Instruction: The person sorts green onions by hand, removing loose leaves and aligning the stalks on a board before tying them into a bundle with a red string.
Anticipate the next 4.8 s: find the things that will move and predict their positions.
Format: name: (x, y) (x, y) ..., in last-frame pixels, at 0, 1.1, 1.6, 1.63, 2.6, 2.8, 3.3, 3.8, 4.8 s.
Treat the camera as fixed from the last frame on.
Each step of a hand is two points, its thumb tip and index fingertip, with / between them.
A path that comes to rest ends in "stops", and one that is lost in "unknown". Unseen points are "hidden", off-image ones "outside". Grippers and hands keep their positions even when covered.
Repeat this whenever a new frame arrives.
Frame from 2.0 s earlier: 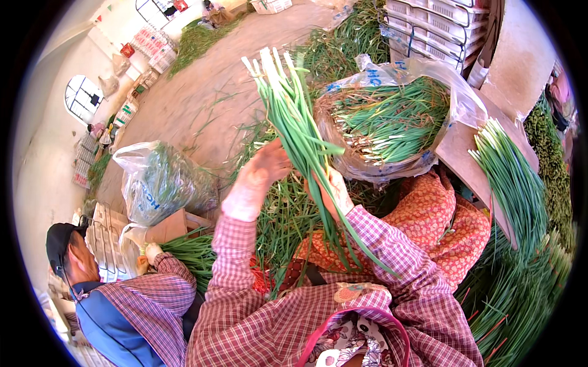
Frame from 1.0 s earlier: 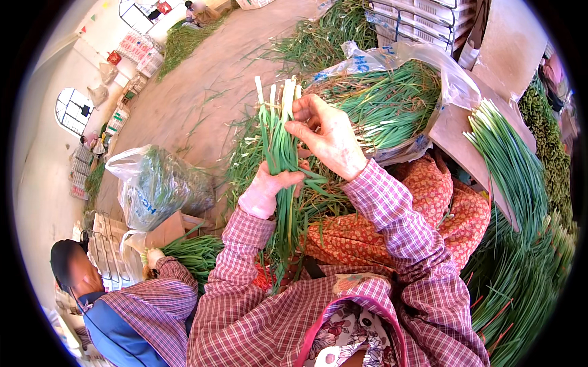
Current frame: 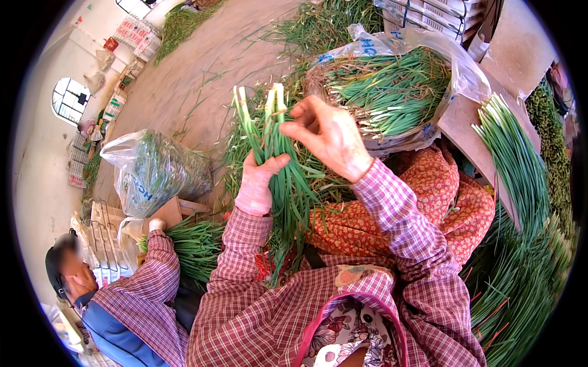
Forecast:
handful of green onions: (278, 161) (278, 165) (278, 163) (277, 164) (247, 173) (252, 169) (251, 174) (243, 167) (256, 174)
left hand: (285, 158)/(280, 137) (282, 160)/(284, 149) (283, 163)/(285, 153) (282, 165)/(284, 154) (232, 168)/(244, 164) (242, 168)/(260, 159) (244, 173)/(256, 166) (253, 166)/(258, 151) (256, 174)/(269, 163)
right hand: (289, 126)/(304, 116) (308, 120)/(319, 89) (300, 122)/(304, 113) (301, 120)/(305, 112) (280, 141)/(276, 132) (266, 147)/(265, 144) (317, 125)/(321, 109) (380, 64)/(372, 68) (313, 114)/(316, 107)

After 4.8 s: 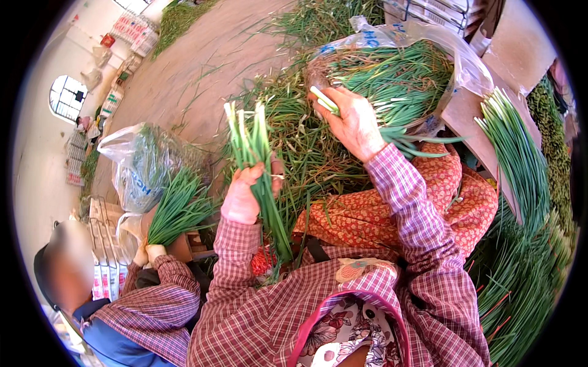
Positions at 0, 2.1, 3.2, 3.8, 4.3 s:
handful of green onions: (257, 165) (270, 164) (261, 167) (278, 165) (267, 171)
left hand: (257, 166)/(270, 154) (274, 159)/(285, 148) (250, 135)/(256, 128) (275, 128)/(273, 123) (259, 131)/(255, 123)
right hand: (315, 104)/(318, 97) (288, 120)/(286, 117) (308, 105)/(306, 104) (288, 140)/(298, 128) (310, 109)/(311, 100)

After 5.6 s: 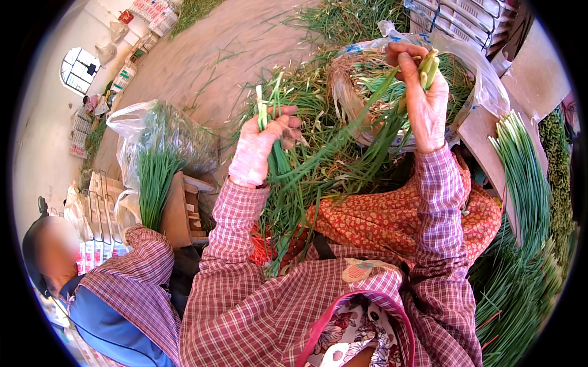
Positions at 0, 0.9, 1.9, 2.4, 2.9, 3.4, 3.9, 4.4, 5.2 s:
handful of green onions: (280, 161) (325, 147) (321, 147) (327, 152) (337, 154) (343, 155) (364, 144) (383, 116) (350, 129)
left hand: (285, 118)/(292, 110) (301, 126)/(300, 111) (298, 126)/(299, 117) (315, 130)/(314, 114) (292, 113)/(305, 106) (302, 123)/(304, 111) (269, 125)/(269, 116) (260, 135)/(262, 130) (336, 123)/(320, 65)
right hand: (393, 58)/(385, 53) (313, 111)/(313, 106) (316, 101)/(320, 103) (303, 106)/(311, 102) (315, 103)/(312, 102) (313, 113)/(315, 107) (341, 94)/(346, 81) (406, 37)/(381, 36) (350, 64)/(338, 68)

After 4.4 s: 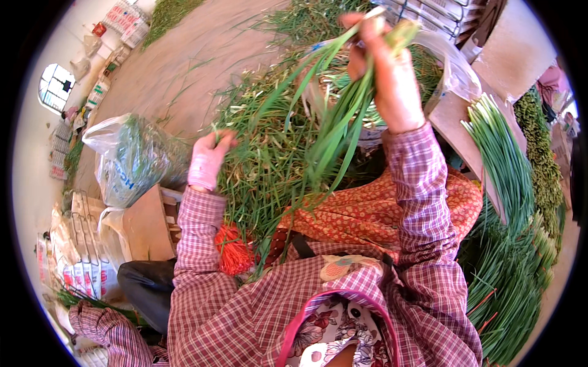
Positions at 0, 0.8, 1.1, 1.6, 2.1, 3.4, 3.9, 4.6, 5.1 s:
handful of green onions: (349, 110) (318, 126) (321, 112) (361, 98) (283, 170) (224, 137) (271, 149) (279, 165) (293, 166)
left hand: (232, 140)/(234, 135) (303, 121)/(284, 65) (322, 149)/(320, 133) (201, 172)/(186, 155) (310, 170)/(304, 136) (188, 112)/(197, 96) (205, 135)/(199, 128) (207, 130)/(214, 128) (181, 143)/(199, 144)
right hand: (368, 30)/(344, 31) (313, 62)/(303, 67) (315, 63)/(306, 66) (354, 35)/(347, 36) (251, 116)/(253, 116) (245, 173)/(248, 115) (277, 171)/(269, 161) (285, 185)/(274, 187) (304, 191)/(291, 191)

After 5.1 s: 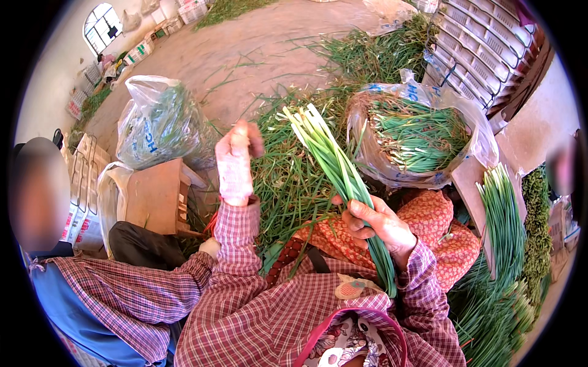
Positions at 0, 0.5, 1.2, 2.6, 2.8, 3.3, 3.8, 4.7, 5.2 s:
handful of green onions: (345, 179) (324, 188) (330, 184) (341, 59) (489, 150) (536, 213) (507, 194) hidden hidden
left hand: (245, 123)/(257, 132) (303, 138)/(318, 121) (284, 108)/(308, 106) (331, 12)/outside (516, 92)/(519, 79) (503, 131)/(504, 126) (474, 174)/(476, 170) (480, 168)/(477, 167) (291, 48)/(293, 52)
right hand: (351, 202)/(334, 201) (321, 224)/(332, 194) (317, 167)/(323, 109) (386, 155)/(426, 115) (451, 158)/(504, 128) (530, 219)/(539, 208) (507, 189)/(508, 182) (499, 193)/(507, 188) (498, 191)/(507, 188)

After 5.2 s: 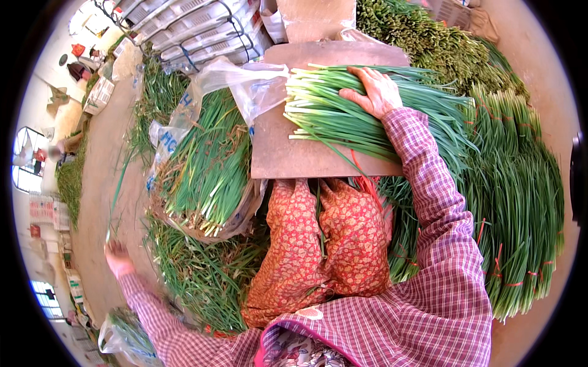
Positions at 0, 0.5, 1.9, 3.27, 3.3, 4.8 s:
large bundle of cleaned green onions: (363, 112) (373, 114) (392, 104) (388, 100) (389, 100) (381, 110)
red string: (356, 163) (356, 163) (316, 156) (341, 151) (341, 153) (354, 108)
left hand: (104, 240)/(108, 236) (314, 162)/(327, 100) (339, 115)/(341, 66) (341, 108)/(345, 69) (341, 107)/(346, 69) (333, 77)/(333, 74)
right hand: (338, 92)/(349, 67) (340, 96)/(346, 73) (317, 169)/(318, 160) (342, 178)/(337, 168) (341, 177)/(337, 168) (354, 93)/(358, 89)

